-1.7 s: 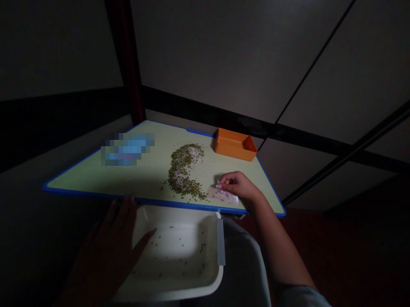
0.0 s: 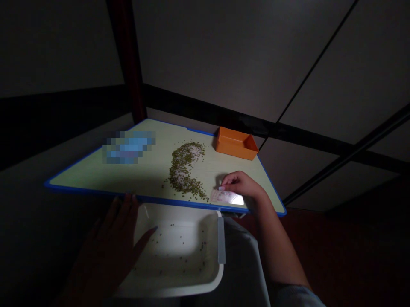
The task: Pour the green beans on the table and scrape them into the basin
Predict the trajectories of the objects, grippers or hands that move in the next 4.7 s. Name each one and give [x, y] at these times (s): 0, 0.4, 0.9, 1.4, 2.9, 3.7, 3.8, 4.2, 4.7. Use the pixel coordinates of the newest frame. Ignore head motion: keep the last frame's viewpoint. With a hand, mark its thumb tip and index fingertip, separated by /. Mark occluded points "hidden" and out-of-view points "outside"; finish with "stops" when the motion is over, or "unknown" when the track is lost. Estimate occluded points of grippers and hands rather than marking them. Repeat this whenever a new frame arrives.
pink transparent plastic protractor: [227, 196] [225, 199] [225, 198] [226, 195] [224, 198] [221, 197] [220, 197] stops
right hand: [219, 191]/[221, 191] [219, 195]/[220, 194] [218, 193]/[222, 192] [221, 189]/[228, 187] [217, 192]/[222, 192] [213, 192]/[217, 192] [213, 191]/[217, 192] [211, 191]/[214, 192] [210, 194]/[214, 194]

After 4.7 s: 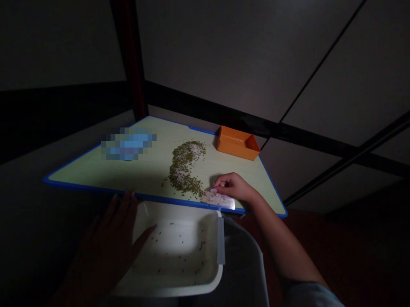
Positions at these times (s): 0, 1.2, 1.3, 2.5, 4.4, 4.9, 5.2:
right hand: [211, 193]/[215, 193] [211, 193]/[214, 193] [211, 192]/[214, 192] [214, 187]/[218, 190] stops

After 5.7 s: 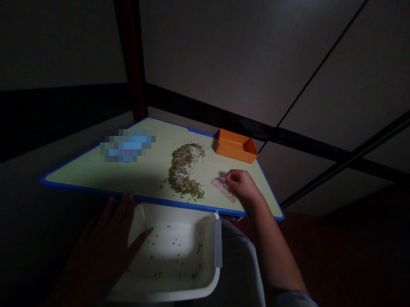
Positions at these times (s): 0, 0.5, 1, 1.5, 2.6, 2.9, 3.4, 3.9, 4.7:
pink transparent plastic protractor: [224, 188] [223, 188] [223, 179] [207, 178] [228, 193] [231, 196] [229, 199] [228, 195] [226, 198]
right hand: [223, 180]/[225, 184] [222, 179]/[223, 182] [226, 172]/[225, 174] [211, 174]/[209, 173] [225, 186]/[226, 188] [227, 190]/[230, 191] [223, 195]/[227, 195] [224, 187]/[227, 190] [220, 192]/[221, 193]

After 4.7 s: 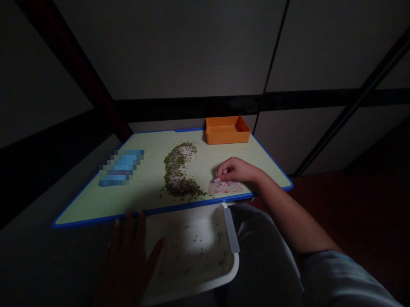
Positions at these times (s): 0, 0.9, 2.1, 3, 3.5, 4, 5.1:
pink transparent plastic protractor: [225, 187] [226, 190] [216, 192] [216, 189] stops
right hand: [216, 184]/[219, 183] [217, 187]/[221, 186] [206, 189]/[215, 187] [208, 186]/[215, 183] [206, 185]/[214, 183] [206, 185]/[213, 183] [203, 184]/[210, 184]

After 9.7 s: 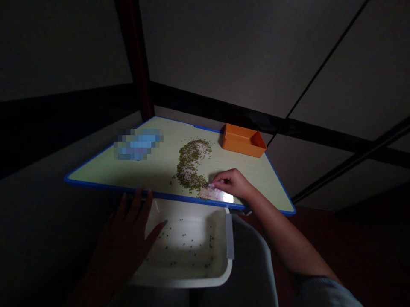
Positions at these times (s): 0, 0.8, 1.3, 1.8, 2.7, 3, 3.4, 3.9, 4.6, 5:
left hand: [164, 225]/[150, 194] [163, 224]/[151, 193] [163, 225]/[151, 194] [163, 224]/[150, 193] [164, 224]/[150, 194] [163, 224]/[150, 194] [164, 224]/[150, 194] [163, 224]/[151, 193] [156, 223]/[145, 193] [155, 222]/[144, 192]

